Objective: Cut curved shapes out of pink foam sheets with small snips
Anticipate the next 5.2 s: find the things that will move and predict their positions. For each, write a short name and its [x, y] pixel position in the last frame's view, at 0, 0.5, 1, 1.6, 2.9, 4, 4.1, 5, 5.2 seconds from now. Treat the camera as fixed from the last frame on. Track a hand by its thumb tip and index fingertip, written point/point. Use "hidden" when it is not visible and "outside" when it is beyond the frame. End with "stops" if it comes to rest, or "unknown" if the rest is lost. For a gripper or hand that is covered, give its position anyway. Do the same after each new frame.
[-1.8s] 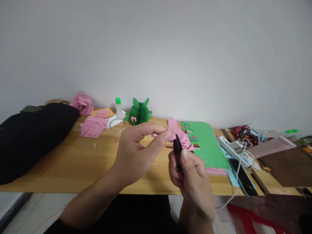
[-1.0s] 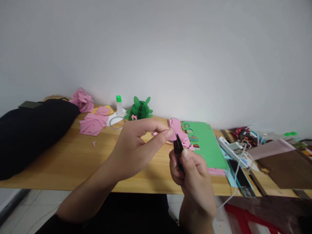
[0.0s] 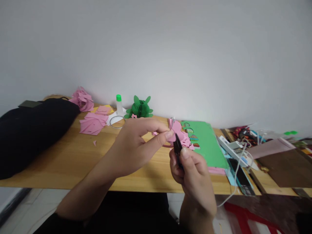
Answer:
small black snips: [178, 150] [178, 150] [177, 150] [176, 150] [174, 144] [179, 132] [179, 132] [164, 133] [165, 133]
wavy pink foam cutout: [172, 136] [171, 137] [169, 140] [167, 143] [162, 144] [167, 133] [167, 134] [156, 131] [156, 132]
left hand: [169, 132]/[172, 143] [170, 132]/[172, 143] [169, 135]/[172, 145] [167, 135]/[168, 150] [166, 132]/[164, 143] [170, 130]/[168, 135] [170, 132]/[170, 135] [156, 131]/[157, 128] [154, 130]/[157, 128]
right hand: [180, 147]/[173, 168] [179, 147]/[173, 167] [179, 147]/[172, 167] [178, 148]/[172, 168] [176, 142]/[172, 160] [171, 132]/[170, 137] [169, 132]/[169, 139] [158, 131]/[157, 138] [158, 131]/[158, 132]

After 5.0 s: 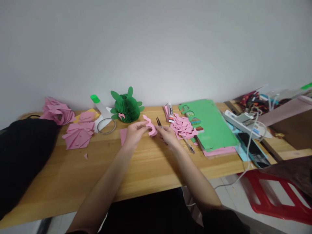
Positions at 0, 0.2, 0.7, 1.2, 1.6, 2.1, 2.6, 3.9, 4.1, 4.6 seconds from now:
right hand: [154, 125]/[154, 133] [154, 124]/[154, 124] [154, 128]/[155, 127] [154, 128]/[155, 126] [152, 130]/[154, 127] stops

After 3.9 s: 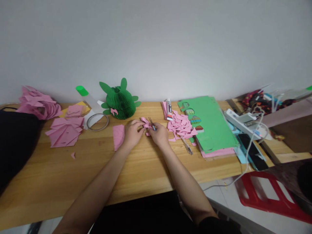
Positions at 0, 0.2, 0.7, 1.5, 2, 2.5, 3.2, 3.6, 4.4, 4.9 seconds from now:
small black snips: [153, 127] [153, 126] [157, 126] [158, 124] [158, 124] [157, 124] [160, 125] [163, 127] [155, 163] [160, 166]
pink foam strip with drawn curves: [118, 136] [118, 136] [118, 136] [118, 136] [118, 136] [119, 137] [141, 130] [134, 143] [121, 140] [119, 146]
left hand: [146, 126]/[145, 122] [146, 126]/[145, 122] [147, 126]/[146, 122] [147, 126]/[146, 120] [117, 140]/[118, 131] [116, 140]/[116, 132] [111, 139]/[120, 141] [139, 150]/[134, 166] [126, 143]/[136, 140] [129, 148]/[139, 144]

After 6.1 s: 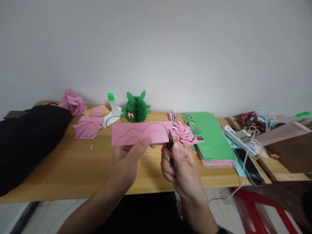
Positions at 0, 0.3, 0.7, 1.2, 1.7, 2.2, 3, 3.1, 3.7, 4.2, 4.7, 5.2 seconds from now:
left hand: [148, 136]/[149, 144] [154, 133]/[152, 132] [157, 136]/[158, 141] [154, 136]/[149, 142] [156, 135]/[154, 137] [156, 138]/[157, 142] [155, 138]/[157, 144] [155, 138]/[159, 143] [154, 140]/[154, 151] [153, 142]/[157, 147] [155, 141]/[159, 143] [153, 144]/[157, 150]
right hand: [174, 142]/[168, 161] [174, 145]/[168, 164] [176, 145]/[171, 165] [175, 144]/[171, 165] [173, 145]/[170, 166] [174, 146]/[169, 165] [174, 145]/[170, 166] [174, 146]/[170, 167] [173, 146]/[170, 167] [174, 149]/[172, 169] [173, 150]/[171, 170] [172, 148]/[171, 169]

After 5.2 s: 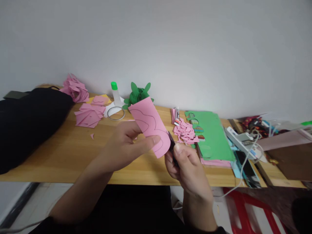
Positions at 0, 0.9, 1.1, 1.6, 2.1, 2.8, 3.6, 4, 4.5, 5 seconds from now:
small black snips: [174, 147] [173, 148] [173, 148] [173, 148] [172, 148] [172, 148] [172, 148] [171, 149] [170, 150] [169, 151]
pink foam strip with drawn curves: [151, 126] [158, 123] [159, 126] [162, 128] [164, 128] [164, 130] [166, 132] [166, 133] stops
left hand: [156, 138]/[160, 145] [157, 132]/[158, 142] [158, 134]/[157, 144] [158, 136]/[155, 147] [157, 135]/[149, 148] [159, 137]/[152, 150] [160, 137]/[150, 151] [159, 136]/[147, 151] [159, 135]/[150, 150] [157, 134]/[146, 150]
right hand: [175, 144]/[172, 165] [175, 146]/[172, 166] [175, 145]/[171, 165] [174, 145]/[172, 166] [175, 147]/[171, 167] [175, 146]/[170, 167] [174, 146]/[172, 167] [174, 146]/[171, 168] [173, 147]/[172, 169] [170, 148]/[172, 171]

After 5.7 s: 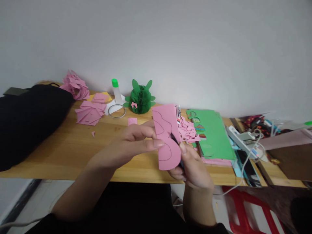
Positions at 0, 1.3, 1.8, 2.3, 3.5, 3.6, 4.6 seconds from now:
small black snips: [177, 144] [176, 146] [174, 145] [174, 145] [175, 134] [175, 134] [177, 138]
pink foam strip with drawn curves: [167, 136] [169, 133] hidden hidden [170, 138] [170, 138] [171, 144]
left hand: [164, 142]/[166, 152] [162, 133]/[157, 151] unknown
right hand: [178, 142]/[175, 165] [173, 138]/[166, 155] [175, 139]/[167, 155] [173, 139]/[168, 156] [171, 143]/[178, 162] [171, 144]/[177, 163] [176, 143]/[174, 160]

